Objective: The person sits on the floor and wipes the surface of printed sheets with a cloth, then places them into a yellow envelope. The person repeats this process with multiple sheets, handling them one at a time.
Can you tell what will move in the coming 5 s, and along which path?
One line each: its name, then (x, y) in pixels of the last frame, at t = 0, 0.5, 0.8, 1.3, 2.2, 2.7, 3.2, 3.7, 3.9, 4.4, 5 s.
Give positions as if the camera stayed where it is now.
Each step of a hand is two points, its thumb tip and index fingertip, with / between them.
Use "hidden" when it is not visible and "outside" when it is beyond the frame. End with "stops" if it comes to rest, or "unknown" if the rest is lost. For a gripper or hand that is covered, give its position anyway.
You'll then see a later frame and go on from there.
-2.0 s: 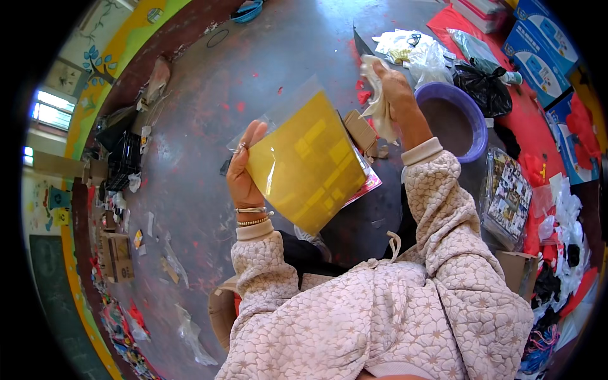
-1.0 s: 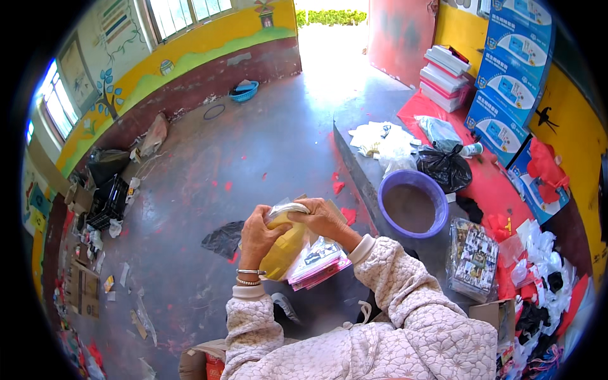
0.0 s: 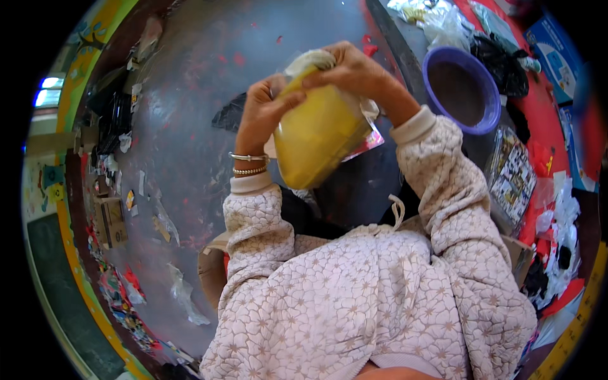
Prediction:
yellow photo sheet in clear plastic sleeve: (315, 133) (281, 118) (296, 110) (293, 56) (262, 58) (261, 52) (259, 45) (247, 72) (245, 70) (249, 76) (259, 92)
off-white wiping cloth: (313, 65) (361, 68) (340, 79) (287, 84) (374, 91) (371, 85) (356, 102) (344, 120) (338, 121) (327, 58) (381, 69)
left hand: (308, 95)/(299, 99) (240, 88)/(244, 82) (244, 87)/(240, 81) (247, 79)/(284, 58) (212, 101)/(220, 86) (199, 110)/(213, 79) (220, 109)/(235, 75) (227, 103)/(240, 81) (233, 100)/(244, 83) (244, 91)/(263, 75) (204, 108)/(218, 87)
right hand: (307, 80)/(300, 77) (333, 63)/(327, 49) (319, 85)/(317, 78) (301, 85)/(295, 75) (393, 21)/(340, 29) (353, 45)/(347, 36) (342, 55)/(338, 44) (327, 83)/(322, 76) (321, 83)/(316, 75) (314, 69)/(312, 33) (388, 29)/(363, 32)

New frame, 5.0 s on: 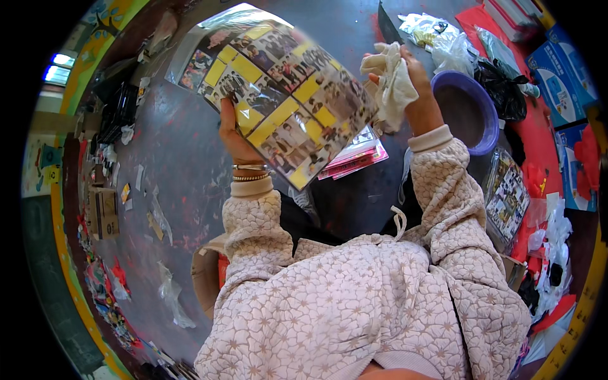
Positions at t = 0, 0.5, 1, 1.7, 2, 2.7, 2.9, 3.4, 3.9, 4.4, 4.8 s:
yellow photo sheet in clear plastic sleeve: (277, 95) (291, 93) (301, 83) (258, 85) (273, 93) (252, 71) (260, 66) (254, 76) (252, 69) (243, 72) (276, 69)
off-white wiping cloth: (390, 85) (353, 98) (365, 85) (415, 62) (342, 101) (381, 86) (351, 95) (384, 79) (282, 119) (343, 118) (360, 105)
left hand: (223, 104)/(239, 86) (262, 91)/(283, 81) (277, 94)/(285, 81) (218, 103)/(223, 89) (243, 89)/(248, 77) (214, 98)/(224, 84) (223, 89)/(233, 77) (223, 92)/(231, 81) (229, 91)/(243, 77) (217, 96)/(230, 80) (253, 87)/(267, 76)
right hand: (400, 48)/(377, 49) (348, 68)/(334, 68) (350, 67)/(352, 66) (453, 40)/(407, 19) (340, 65)/(325, 80) (405, 49)/(382, 55) (367, 50)/(339, 55) (395, 45)/(390, 43) (308, 131)/(282, 107) (349, 71)/(326, 73) (352, 70)/(347, 67)

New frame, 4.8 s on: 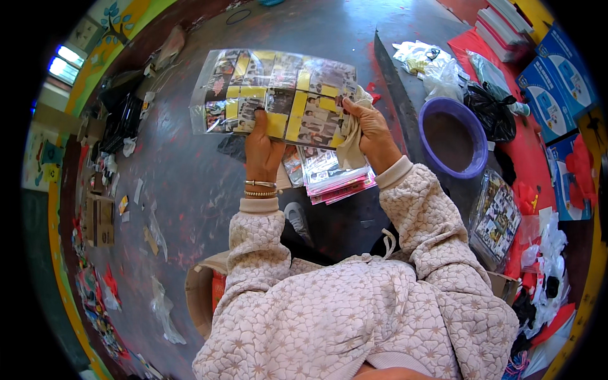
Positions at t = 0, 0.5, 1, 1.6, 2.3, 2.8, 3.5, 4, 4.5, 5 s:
yellow photo sheet in clear plastic sleeve: (277, 97) (277, 107) (277, 117) (317, 136) (316, 138) (309, 136) (315, 129) (314, 135) (309, 138) (305, 139)
off-white wiping cloth: (353, 133) (364, 131) (369, 132) (378, 116) (378, 122) (374, 136) (326, 100) (334, 112) (392, 96) (400, 103)
left hand: (257, 113)/(270, 103) (250, 123)/(255, 108) (244, 135)/(249, 118) (280, 146)/(289, 129) (268, 120)/(276, 112) (267, 110)/(279, 101) (313, 116)/(319, 114) (301, 110)/(311, 116) (277, 105)/(290, 111) (250, 111)/(265, 118)
right hand: (347, 100)/(342, 96) (362, 95)/(349, 97) (355, 131)/(346, 125) (358, 105)/(354, 96) (356, 111)/(350, 105) (354, 120)/(349, 118) (329, 115)/(333, 105) (335, 121)/(341, 112) (380, 78)/(383, 79) (391, 88)/(395, 87)

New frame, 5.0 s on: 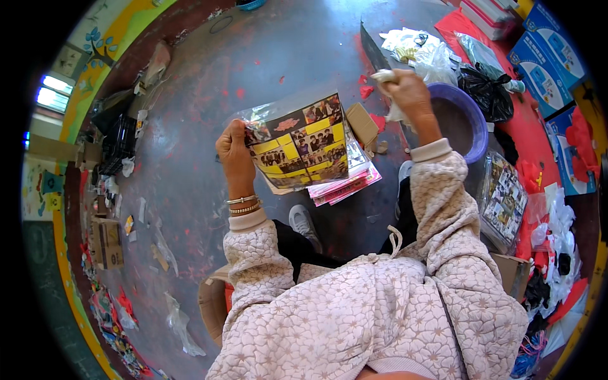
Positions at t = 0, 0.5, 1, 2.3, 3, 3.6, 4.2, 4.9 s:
yellow photo sheet in clear plastic sleeve: (298, 144) (308, 148) (311, 150) (315, 129) (316, 155) (291, 159) (318, 174) (319, 193)
off-white wiping cloth: (391, 95) (341, 111) (358, 109) (362, 105) (336, 102) (362, 74) (356, 109) (345, 160)
left hand: (238, 122)/(254, 128) (255, 118)/(271, 123) (255, 115)/(285, 107) (239, 121)/(259, 105) (299, 142)/(306, 128) (239, 146)/(246, 131) (293, 179)/(291, 174) (305, 209)/(297, 199)
right hand: (381, 81)/(384, 79) (327, 99)/(323, 96) (349, 73)/(346, 79) (339, 87)/(335, 81) (325, 100)/(323, 96) (351, 76)/(358, 76) (346, 74)/(343, 86) (331, 164)/(329, 158)

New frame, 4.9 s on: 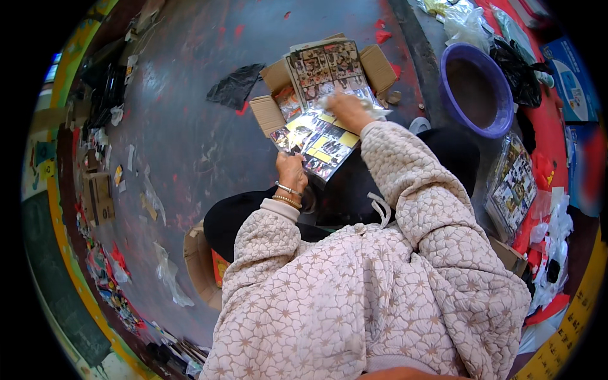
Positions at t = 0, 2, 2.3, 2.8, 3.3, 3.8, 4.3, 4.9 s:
yellow photo sheet in clear plastic sleeve: (319, 139) (251, 36) (263, 18) (302, 13) (330, 10) (339, 14) (321, 67) (308, 66)
left hand: (302, 155)/(294, 144) (213, 89)/(210, 78) (221, 76)/(214, 66) (250, 69)/(243, 66) (257, 69)/(261, 51) (261, 60)/(266, 65) (252, 82)/(280, 69) (276, 95)/(281, 75)
right hand: (337, 107)/(335, 101) (339, 99)/(340, 96) (332, 109)/(331, 93) (357, 43)/(338, 33) (365, 36)/(354, 26) (381, 28)/(373, 23) (366, 45)/(355, 47) (425, 20)/(407, 26)

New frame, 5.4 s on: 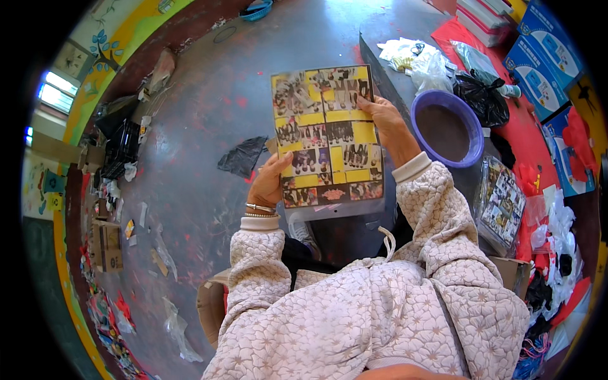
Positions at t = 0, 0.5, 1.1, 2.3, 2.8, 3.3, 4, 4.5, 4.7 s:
yellow photo sheet in clear plastic sleeve: (327, 139) (338, 121) (330, 97) (322, 124) (316, 122) (317, 82) (306, 99) (364, 133) (353, 162)
left hand: (293, 157)/(301, 147) (285, 151)/(290, 155) (269, 154)/(288, 127) (269, 138)/(271, 136) (243, 133)/(249, 143) (243, 140)/(274, 116) (268, 135)/(267, 133) (240, 138)/(279, 126) (230, 157)/(283, 125)
right hand: (357, 95)/(349, 98) (376, 90)/(370, 90) (374, 89)/(370, 86) (372, 105)/(367, 108) (374, 100)/(367, 99) (374, 94)/(365, 91) (346, 102)/(348, 101) (432, 103)/(425, 99) (399, 110)/(392, 109)

